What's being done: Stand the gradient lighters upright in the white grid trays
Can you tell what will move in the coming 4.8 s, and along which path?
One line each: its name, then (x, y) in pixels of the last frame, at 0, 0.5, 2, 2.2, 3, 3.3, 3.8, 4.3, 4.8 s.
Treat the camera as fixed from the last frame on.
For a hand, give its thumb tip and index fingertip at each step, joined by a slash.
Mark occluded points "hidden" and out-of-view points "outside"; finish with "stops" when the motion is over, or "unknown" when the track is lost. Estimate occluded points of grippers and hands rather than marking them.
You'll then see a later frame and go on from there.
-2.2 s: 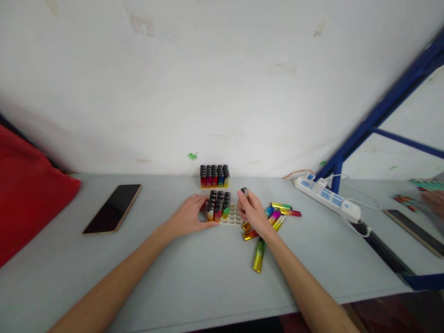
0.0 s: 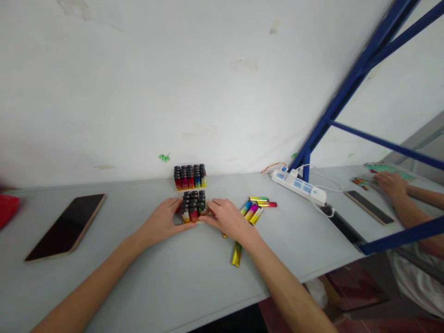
red-gold gradient lighter: (268, 204) (267, 203) hidden (216, 202) (212, 197) (211, 200) stops
magenta-gold gradient lighter: (250, 213) (250, 213) (250, 213) (250, 213) (250, 213) (250, 213) (250, 213) (251, 211) (235, 199)
right hand: (195, 222)/(206, 214) (254, 182)/(255, 188) unknown

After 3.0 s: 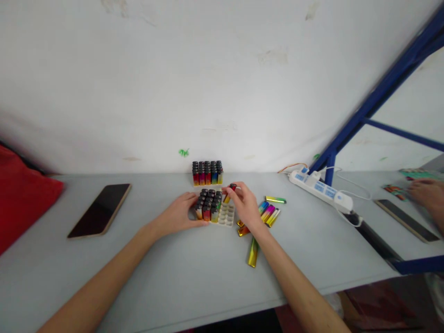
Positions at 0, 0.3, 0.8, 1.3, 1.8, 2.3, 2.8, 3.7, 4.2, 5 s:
magenta-gold gradient lighter: (266, 215) (266, 215) (266, 215) (268, 211) (254, 197) (241, 195) (245, 195) (229, 200) (226, 199) (225, 198)
right hand: (226, 189)/(227, 190) (224, 197)/(225, 193) (237, 198)/(236, 195) (262, 211)/(266, 201) (252, 190)/(256, 180) (236, 186)/(238, 197) (235, 190)/(241, 202) (223, 203)/(227, 204) (221, 202)/(227, 204) (280, 195)/(282, 193)

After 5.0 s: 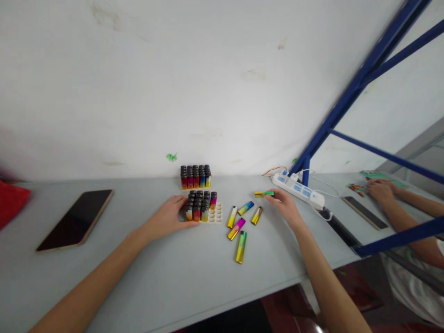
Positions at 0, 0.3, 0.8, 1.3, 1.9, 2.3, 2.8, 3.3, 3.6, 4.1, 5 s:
green-gold gradient lighter: (264, 194) (245, 180) hidden hidden (216, 206) stops
blue-gold gradient lighter: (246, 208) (246, 208) (246, 208) (246, 208) (246, 208) (246, 208) (245, 210) (248, 190) (230, 191) (231, 196) (220, 207)
right hand: (264, 196)/(266, 195) (245, 173)/(244, 175) unknown

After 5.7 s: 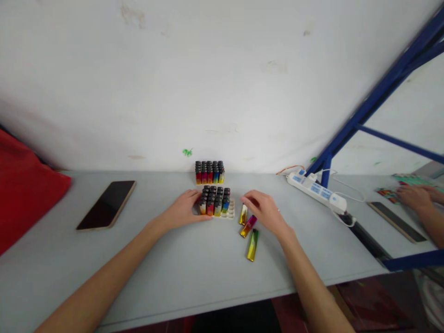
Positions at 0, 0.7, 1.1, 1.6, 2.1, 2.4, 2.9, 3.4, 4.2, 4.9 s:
green-gold gradient lighter: (253, 244) (259, 203) (243, 193) (250, 194) (247, 195) (237, 199) (231, 205) (228, 207) (222, 212) (222, 212)
silver-gold gradient lighter: (243, 215) (243, 215) (243, 215) (243, 215) (243, 215) (243, 215) hidden hidden (247, 209) (243, 198)
right hand: (239, 200)/(242, 208) (253, 204)/(250, 203) (234, 185)/(237, 198) (241, 190)/(248, 201) (238, 190)/(243, 201) (234, 191)/(239, 203) (226, 204)/(232, 212) (221, 211)/(228, 213) (239, 199)/(241, 202) (235, 195)/(243, 206)

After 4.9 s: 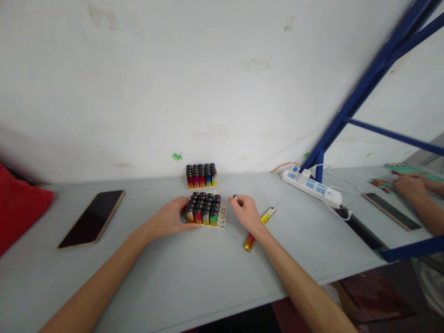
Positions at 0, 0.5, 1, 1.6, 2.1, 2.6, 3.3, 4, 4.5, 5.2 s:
silver-gold gradient lighter: (236, 201) (236, 201) (231, 197) (226, 202) (225, 203) (225, 196) stops
silver-gold gradient lighter: (267, 216) (267, 216) (267, 216) (267, 216) (267, 216) (267, 216) (242, 189) (241, 198) (236, 197) (226, 202)
right hand: (228, 198)/(237, 209) (228, 199)/(236, 209) (226, 195)/(231, 205) (223, 201)/(231, 209) (222, 204)/(228, 211) (267, 200)/(273, 199) (233, 185)/(234, 194) (231, 197)/(241, 208) (230, 195)/(233, 204) (224, 204)/(227, 208)

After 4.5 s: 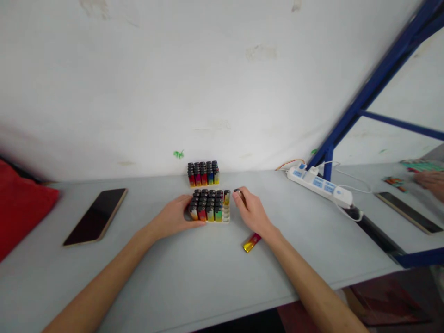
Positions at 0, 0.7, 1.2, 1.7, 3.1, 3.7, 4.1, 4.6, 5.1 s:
silver-gold gradient lighter: (239, 196) (229, 201) (227, 201) (227, 201) (227, 201) (227, 201) (227, 201) (227, 201) hidden
magenta-gold gradient lighter: (253, 241) (253, 241) (253, 241) (253, 207) (249, 196) (250, 196) (241, 194) (230, 204) (228, 204)
right hand: (233, 194)/(236, 203) (227, 203)/(230, 206) (253, 208)/(260, 208) (247, 199)/(249, 202) (239, 196)/(248, 205) (240, 196)/(249, 205) (236, 194)/(240, 204) (228, 205)/(230, 209) (226, 206)/(232, 207)

